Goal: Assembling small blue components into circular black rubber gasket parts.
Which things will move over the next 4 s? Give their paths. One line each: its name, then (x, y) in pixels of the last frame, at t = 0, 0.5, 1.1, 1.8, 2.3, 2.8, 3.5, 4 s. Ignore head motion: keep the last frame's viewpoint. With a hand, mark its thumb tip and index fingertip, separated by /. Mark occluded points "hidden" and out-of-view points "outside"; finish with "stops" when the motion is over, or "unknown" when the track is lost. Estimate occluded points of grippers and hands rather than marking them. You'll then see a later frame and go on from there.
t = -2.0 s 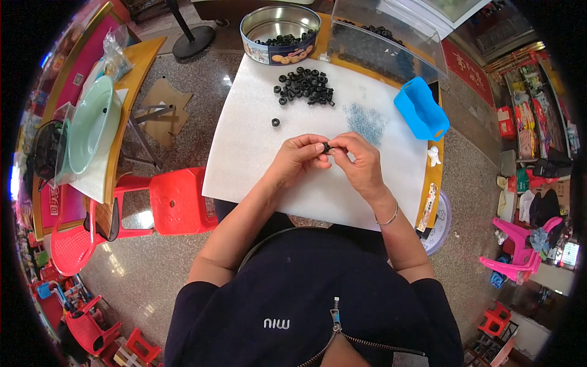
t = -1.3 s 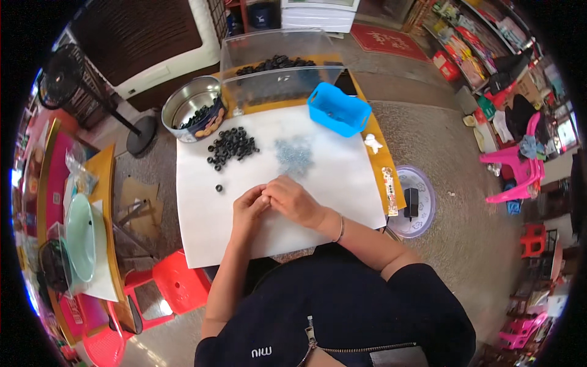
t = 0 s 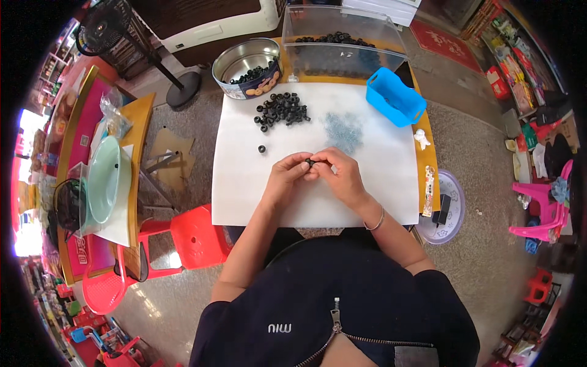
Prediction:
black rubber gasket ring: (309, 162) (309, 163) (308, 162) hidden hidden (306, 161) (315, 165) (323, 179)
left hand: (305, 162)/(309, 156) (303, 160)/(309, 156) (304, 158)/(310, 155) (316, 164)/(322, 158) (310, 160)/(319, 157) (303, 158)/(312, 156) (309, 166)/(316, 161) (315, 179)/(321, 171)
right hand: (320, 165)/(316, 159) (319, 164)/(315, 159) (316, 164)/(313, 159) (321, 168)/(317, 161) (319, 159)/(318, 151) (310, 160)/(305, 154) (322, 167)/(318, 160) (332, 181)/(328, 172)

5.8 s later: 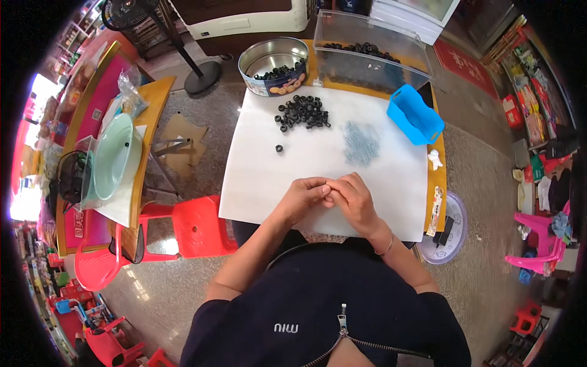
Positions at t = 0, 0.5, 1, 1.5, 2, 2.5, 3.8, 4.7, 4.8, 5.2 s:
black rubber gasket ring: hidden hidden (328, 171) (334, 178) (338, 179) (331, 178) (326, 183) stops
left hand: (327, 186)/(334, 184) (331, 175)/(337, 179) (318, 163)/(334, 170) (324, 172)/(338, 167) (328, 172)/(344, 172) (325, 172)/(337, 172) (321, 182)/(330, 177) stops
right hand: (335, 192)/(331, 184) (329, 174)/(322, 168) (330, 176)/(326, 163) (339, 181)/(331, 170) (341, 183)/(334, 173) (343, 185)/(339, 170) (341, 183)/(336, 176) (338, 183)/(333, 176) (338, 183)/(333, 176) (336, 188)/(333, 179)

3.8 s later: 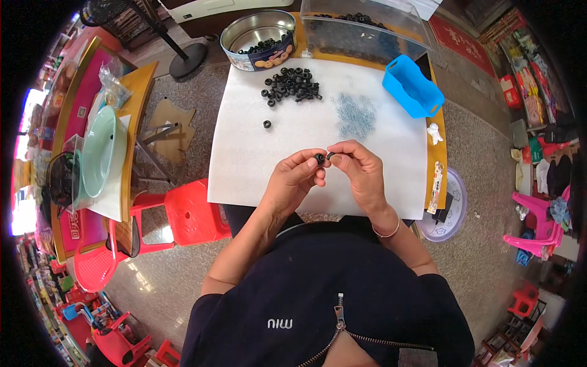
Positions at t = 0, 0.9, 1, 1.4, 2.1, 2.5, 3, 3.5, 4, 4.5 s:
left hand: (314, 158)/(324, 152) (312, 157)/(322, 153) (312, 157)/(322, 153) (313, 158)/(320, 155) (318, 162)/(326, 160) (325, 165)/(330, 157) (322, 159)/(331, 157) (325, 152)/(334, 160) (304, 120)/(319, 124) (311, 125)/(323, 124)
right hand: (336, 158)/(330, 152) (332, 159)/(327, 152) (333, 159)/(327, 152) (331, 164)/(326, 154) (331, 171)/(327, 163) (329, 171)/(327, 162) (332, 165)/(328, 153) (323, 152)/(313, 150) (358, 60)/(356, 50) (316, 82)/(314, 74)

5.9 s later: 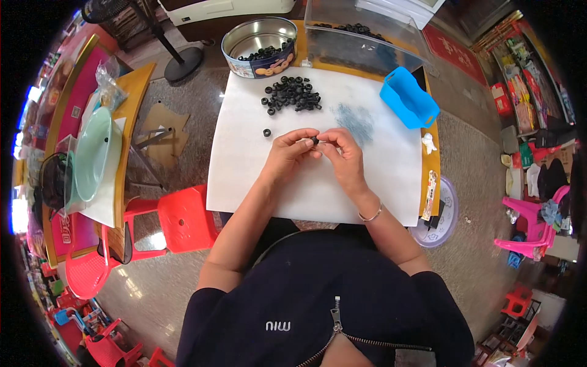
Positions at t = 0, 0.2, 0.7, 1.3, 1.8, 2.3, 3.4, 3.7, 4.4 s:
black rubber gasket ring: (315, 140) (313, 137) (309, 136) (309, 137) (308, 137) (308, 137) (317, 139) (318, 152) (306, 133)
tiny translucent blue component: hidden hidden hidden hidden hidden (365, 150) (319, 138) hidden hidden
left hand: (310, 142)/(315, 134) (309, 140)/(312, 129) (305, 139)/(309, 130) (303, 138)/(309, 131) (303, 137)/(309, 130) (303, 137)/(309, 130) (312, 142)/(317, 135) (313, 152)/(319, 146) (299, 133)/(304, 127)
right hand: (323, 146)/(320, 139) (323, 148)/(320, 143) (371, 154)/(373, 151) (370, 153)/(371, 150) (374, 153)/(375, 149) (366, 152)/(368, 150) (329, 144)/(326, 136) (320, 119)/(319, 114) (321, 126)/(318, 121)

